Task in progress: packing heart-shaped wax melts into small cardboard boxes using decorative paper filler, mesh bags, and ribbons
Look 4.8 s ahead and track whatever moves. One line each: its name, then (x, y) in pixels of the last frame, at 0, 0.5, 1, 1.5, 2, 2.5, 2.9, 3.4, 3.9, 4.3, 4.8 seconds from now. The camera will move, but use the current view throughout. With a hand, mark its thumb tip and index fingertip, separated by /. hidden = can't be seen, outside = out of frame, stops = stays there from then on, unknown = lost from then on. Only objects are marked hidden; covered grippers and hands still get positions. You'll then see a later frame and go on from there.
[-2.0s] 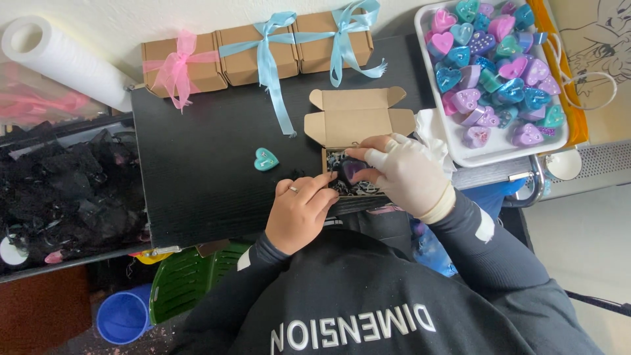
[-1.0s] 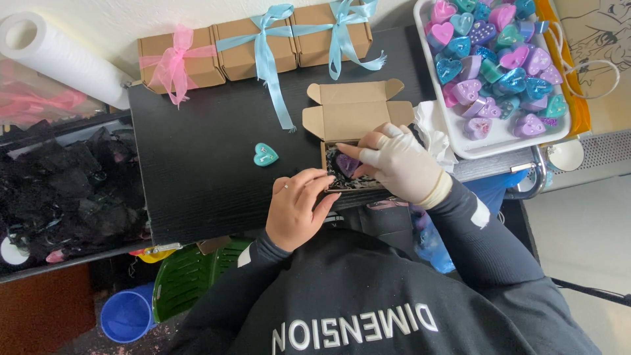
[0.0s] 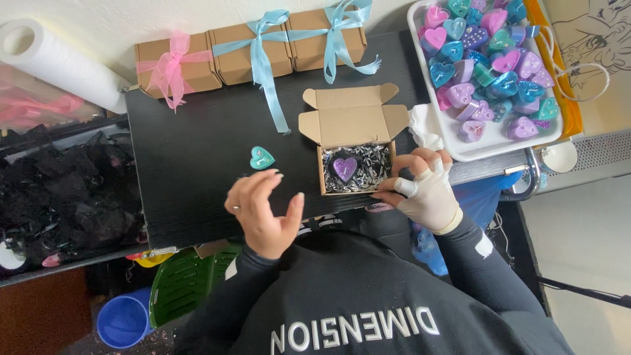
open cardboard box with paper filler: (355, 141) (355, 141) (352, 140) (356, 140) (356, 140) (349, 133) (345, 126) stops
teal heart wax melt: (261, 159) (261, 159) (263, 159) (287, 172) (288, 175) (298, 193) (319, 220) (331, 205) (334, 213) (324, 222) (342, 215)
black mesh bag: hidden hidden (212, 162) (241, 157) (244, 158) (257, 167) (293, 212) (290, 205) (272, 189) (286, 190) (314, 206)
left hand: (304, 197)/(278, 176) (283, 173)/(250, 140) (282, 167)/(264, 145) (300, 186)/(289, 149) (303, 189)/(290, 149) (311, 211)/(300, 171) (327, 240)/(317, 187) (275, 218)/(269, 161) (278, 192)/(257, 164) (274, 186)/(256, 168) (298, 216)/(257, 161)
right hand: (377, 200)/(384, 186) (370, 212)/(373, 147) (358, 207)/(371, 154) (379, 207)/(403, 160) (371, 207)/(388, 170) (374, 189)/(395, 140) (351, 238)/(355, 176) (330, 223)/(320, 174) (334, 228)/(330, 203) (322, 240)/(304, 210) (340, 234)/(321, 207)

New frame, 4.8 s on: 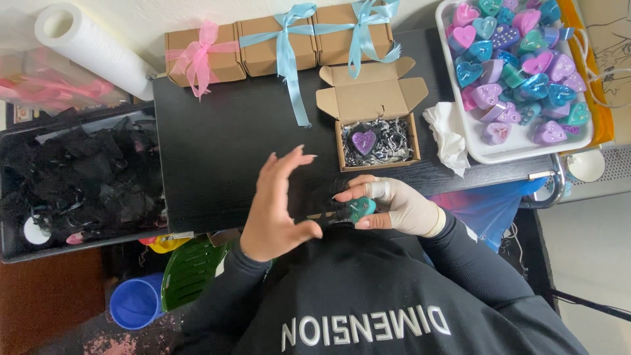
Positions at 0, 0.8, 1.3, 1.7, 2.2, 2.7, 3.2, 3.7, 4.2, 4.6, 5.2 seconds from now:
teal heart wax melt: (362, 208) (361, 213) (355, 215) (363, 203) (363, 186) (342, 190) (326, 187) stops
black mesh bag: (333, 197) (333, 192) (333, 198) (334, 189) (335, 188) (329, 188) (330, 186) stops
left hand: (319, 206)/(283, 148) (339, 211)/(336, 148) (335, 209)/(335, 148) (333, 206)/(331, 145) (345, 208)/(331, 143) (340, 204)/(328, 145) (341, 202)/(329, 142) (345, 199)/(343, 167) (326, 173)/(327, 163) (320, 168)/(322, 164) (316, 166)/(317, 163)
right hand: (358, 227)/(340, 199) (356, 238)/(346, 198) (351, 238)/(330, 185) (358, 226)/(347, 159) (352, 207)/(362, 175) (340, 208)/(351, 187) (334, 209)/(345, 188) (340, 187)/(346, 179) (342, 196)/(351, 183) (350, 193)/(361, 176) (343, 189)/(350, 187)

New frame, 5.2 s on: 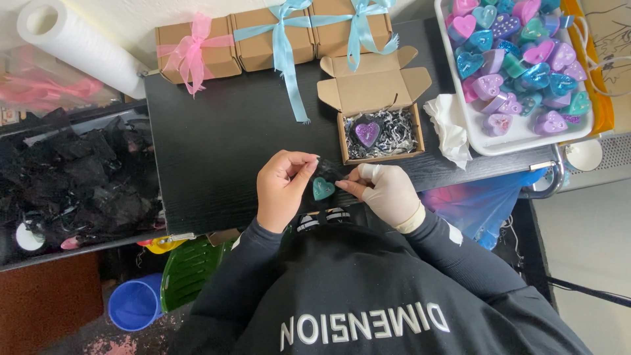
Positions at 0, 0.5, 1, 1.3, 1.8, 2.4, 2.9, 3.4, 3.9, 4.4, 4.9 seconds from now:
open cardboard box with paper filler: (378, 107) (378, 107) (378, 107) (378, 107) (378, 107) (378, 107) (378, 107) (378, 107) (378, 107) (374, 117) (364, 118)
teal heart wax melt: (322, 188) (324, 193) (333, 197) (333, 198) (330, 196) (332, 188) (356, 203) (361, 195) (386, 168) (392, 144) (379, 156)
black mesh bag: (324, 181) (327, 184) (335, 187) (333, 192) (330, 189) (333, 184) (362, 194) (358, 192) (382, 168) (392, 144) (379, 155)
left hand: (314, 164)/(314, 161) (312, 167)/(309, 154) (316, 172)/(310, 169) (324, 172)/(318, 161) (306, 151)/(288, 149) (318, 184)/(311, 153) (350, 210)/(340, 163) (355, 204)/(338, 155) (377, 186)/(354, 137) (359, 173)/(356, 168) (369, 166)/(375, 143)
right hand: (341, 186)/(348, 185) (350, 195)/(360, 195) (360, 205)/(366, 190) (332, 189)/(333, 158) (335, 186)/(341, 180) (345, 175)/(350, 171) (369, 177)/(380, 170) (376, 188)/(360, 185) (388, 177)/(391, 160) (398, 144)/(404, 132) (379, 155)/(390, 143)

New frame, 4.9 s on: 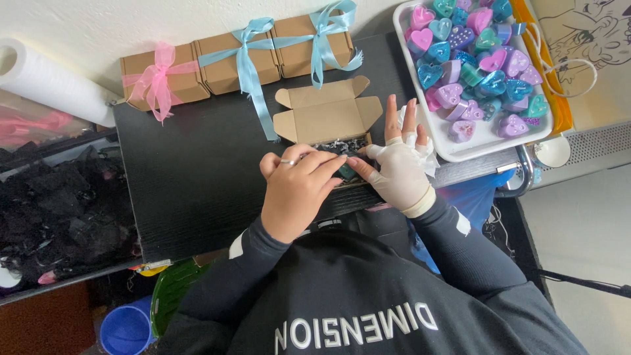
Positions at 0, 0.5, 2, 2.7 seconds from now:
left hand: (338, 179)/(340, 156) (346, 170)/(345, 148) (328, 178)/(321, 156) (335, 192)/(255, 140)
right hand: (350, 166)/(361, 153) (351, 174)/(360, 147) (338, 181)/(354, 150) (382, 148)/(394, 114)

